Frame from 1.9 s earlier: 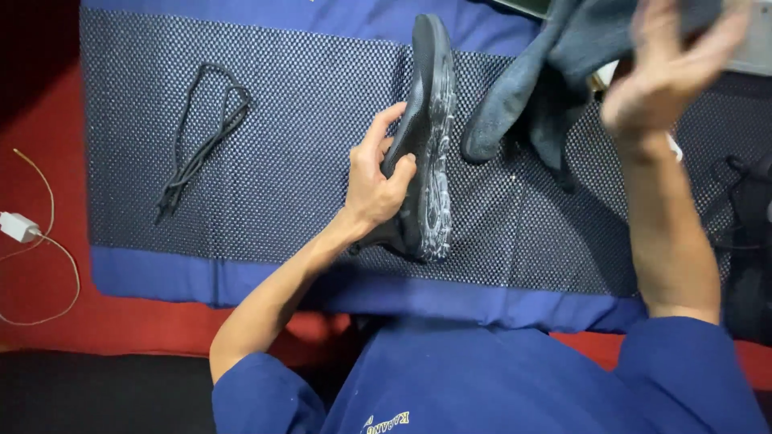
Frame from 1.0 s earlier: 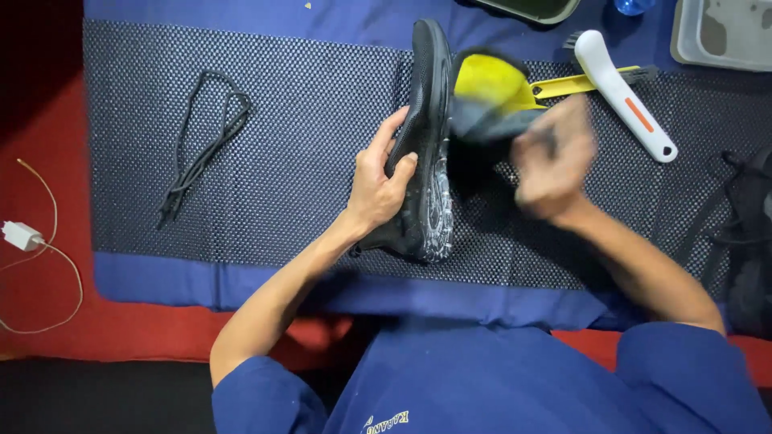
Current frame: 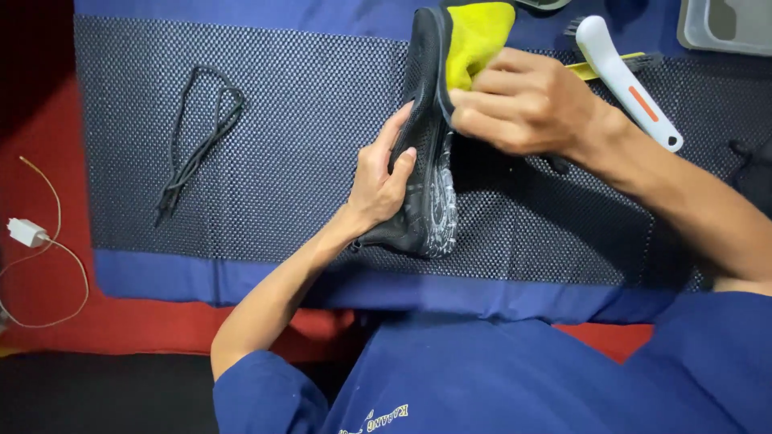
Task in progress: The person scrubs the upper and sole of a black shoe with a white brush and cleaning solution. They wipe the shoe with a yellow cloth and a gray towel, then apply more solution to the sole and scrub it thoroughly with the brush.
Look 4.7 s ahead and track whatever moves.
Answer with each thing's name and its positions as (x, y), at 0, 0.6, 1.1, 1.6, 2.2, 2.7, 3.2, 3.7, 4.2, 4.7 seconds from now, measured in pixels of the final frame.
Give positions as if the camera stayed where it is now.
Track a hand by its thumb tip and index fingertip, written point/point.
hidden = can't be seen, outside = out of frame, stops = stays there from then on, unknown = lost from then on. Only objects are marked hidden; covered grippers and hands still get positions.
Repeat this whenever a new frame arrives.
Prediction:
black shoe: (425, 145) (423, 139) (428, 143) (427, 147) (417, 162) (413, 149) (407, 140) (417, 138) (400, 133) (425, 169)
gray and yellow towel: (479, 51) (490, 130) (465, 35) (465, 45) (484, 116) (496, 118) (482, 136) (541, 112) (475, 130) (486, 144)
left hand: (412, 148)/(413, 102) (406, 154)/(413, 106) (412, 151)/(409, 105) (412, 151)/(414, 105) (406, 149)/(418, 103) (399, 139)/(390, 91) (396, 136)/(390, 92) (399, 136)/(391, 91) (396, 136)/(392, 93) (411, 130)/(407, 86)
right hand: (450, 114)/(472, 117) (497, 188)/(498, 190) (514, 71)/(484, 45) (477, 91)/(450, 90) (462, 239)/(430, 231) (528, 119)/(537, 72) (453, 214)/(429, 210) (609, 75)/(618, 35) (481, 243)/(432, 193) (524, 154)/(507, 112)

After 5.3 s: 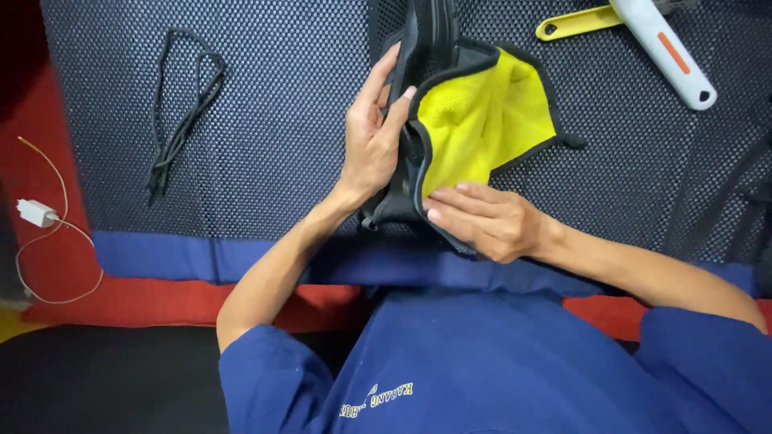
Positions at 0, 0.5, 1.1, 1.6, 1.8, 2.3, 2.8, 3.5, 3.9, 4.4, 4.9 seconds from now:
black shoe: (413, 90) (414, 107) (408, 101) (409, 90) (408, 88) (409, 97) (406, 90) (399, 95) (409, 100) stops
gray and yellow towel: (480, 121) (619, 93) (499, 51) (485, 63) (496, 84) (491, 87) (491, 62) (475, 47) (478, 70) (481, 68) (482, 62)
left hand: (410, 91)/(401, 44) (393, 90)/(388, 46) (389, 91)/(382, 51) (392, 93)/(387, 48) (389, 94)/(384, 50) stops
right hand: (459, 225)/(433, 212) (771, 65)/(746, 19) (469, 126)/(448, 82) (502, 72)/(473, 36) (467, 33)/outside (420, 11)/(388, 24) outside (443, 120)/(407, 125) (526, 108)/(479, 77) (467, 136)/(438, 113) (511, 129)/(463, 101)

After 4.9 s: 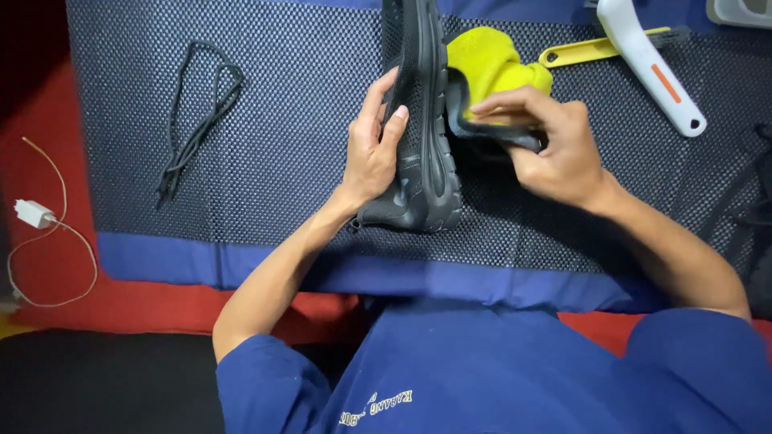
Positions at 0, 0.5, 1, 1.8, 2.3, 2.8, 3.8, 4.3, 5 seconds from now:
black shoe: (421, 117) (424, 115) (422, 114) (420, 116) (421, 118) (417, 117) (422, 122) (420, 126) (376, 86)
gray and yellow towel: (492, 82) (499, 93) (495, 94) (496, 111) (496, 115) (496, 125) (499, 139) (500, 151) (574, 120)
left hand: (402, 110)/(397, 71) (406, 110)/(402, 69) (400, 111)/(396, 71) (398, 112)/(395, 72) (400, 110)/(398, 72) (397, 110)/(394, 72) (398, 110)/(396, 72) (393, 112)/(385, 79) (430, 112)/(421, 66)
right hand: (517, 145)/(473, 117) (497, 174)/(455, 138) (488, 156)/(464, 138) (491, 182)/(480, 165) (509, 180)/(474, 165) (524, 200)/(484, 187) (513, 207)/(481, 206) (461, 254)/(449, 245) (635, 114)/(640, 75)

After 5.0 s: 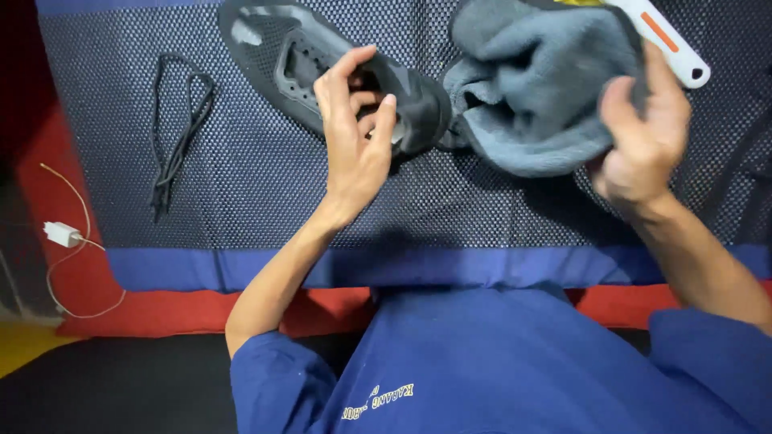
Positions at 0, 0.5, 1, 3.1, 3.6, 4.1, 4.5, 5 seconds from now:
black shoe: (323, 78) (336, 70) (337, 68) (374, 103) (390, 110) (389, 119) (439, 123) (461, 94)
gray and yellow towel: (543, 87) (488, 82) (552, 84) hidden hidden (606, 47) outside outside
left hand: (385, 98)/(367, 51) (397, 100)/(409, 84) (393, 101)/(408, 83) (457, 164)/(437, 162) (396, 124)/(405, 66) (369, 167)/(364, 108) (403, 183)/(427, 159) (422, 146)/(419, 82)
right hand: (607, 73)/(610, 28) (464, 136)/(453, 79) (615, 60)/(623, 17) unknown

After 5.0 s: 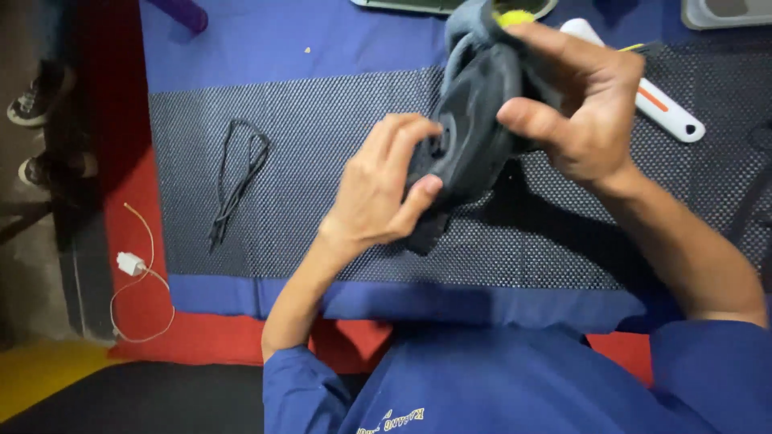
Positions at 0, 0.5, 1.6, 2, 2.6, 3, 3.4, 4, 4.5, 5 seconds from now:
black shoe: (468, 139) (470, 148) (406, 144) (408, 144) (379, 137) (380, 132) (373, 128) (349, 122) (347, 121) (411, 140)
gray and yellow towel: (482, 36) (500, 38) (484, 103) (474, 32) (457, 112) (452, 100) (449, 122) (440, 122) (506, 174) (503, 122)
left hand: (436, 177)/(436, 130) (446, 192)/(440, 170) (349, 176)/(365, 148) (365, 133)/(375, 139) (319, 115)/(354, 123) (307, 115)/(347, 121) (304, 109)/(338, 91) (281, 119)/(300, 95) (277, 105)/(313, 84) (355, 115)/(383, 133)
right hand: (502, 108)/(513, 28) (501, 112)/(514, 86) (509, 54)/(485, 38) (486, 73)/(471, 25) (478, 155)/(459, 130) (450, 146)/(438, 110) (481, 195)/(464, 170) (453, 220)/(448, 173) (597, 195)/(599, 144) (546, 125)/(543, 90)

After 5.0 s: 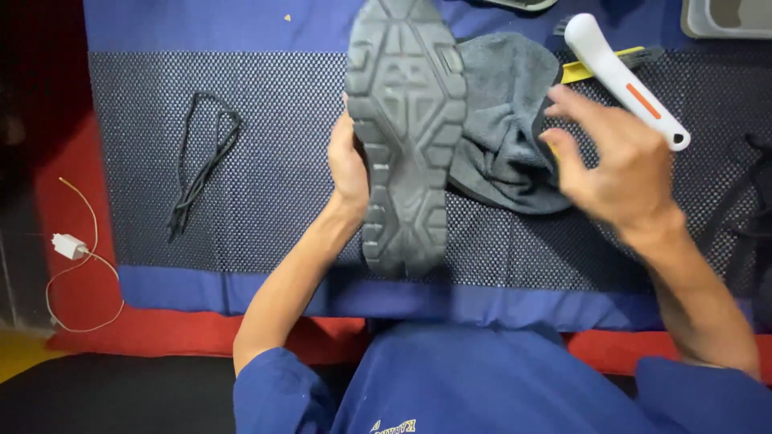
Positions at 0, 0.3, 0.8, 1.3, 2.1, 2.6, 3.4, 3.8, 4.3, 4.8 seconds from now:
black shoe: (407, 133) (444, 167) (440, 173) (436, 170) (443, 191) (448, 208) (438, 189) (426, 185) (433, 188) (449, 166)
gray and yellow towel: (507, 121) (513, 93) (510, 88) (512, 96) (507, 127) (482, 90) (588, 91) (536, 128) (508, 129) (533, 113)
left hand: (346, 100)/(377, 124) (409, 125)/(431, 123) (398, 126)/(421, 121) (391, 114)/(433, 110) (449, 161)/(443, 135) (455, 169)/(440, 150) (445, 175)/(420, 142) (406, 164)/(399, 113) (412, 184)/(408, 128) (423, 167)/(420, 90)
right hand: (551, 128)/(553, 90) (497, 143)/(491, 124) (492, 141)/(491, 131) (491, 146)/(535, 80) (487, 200)/(509, 153) (465, 129)/(458, 112) (724, 60)/(706, 15) (670, 117)/(682, 65) (526, 165)/(512, 138) (542, 101)/(525, 69)

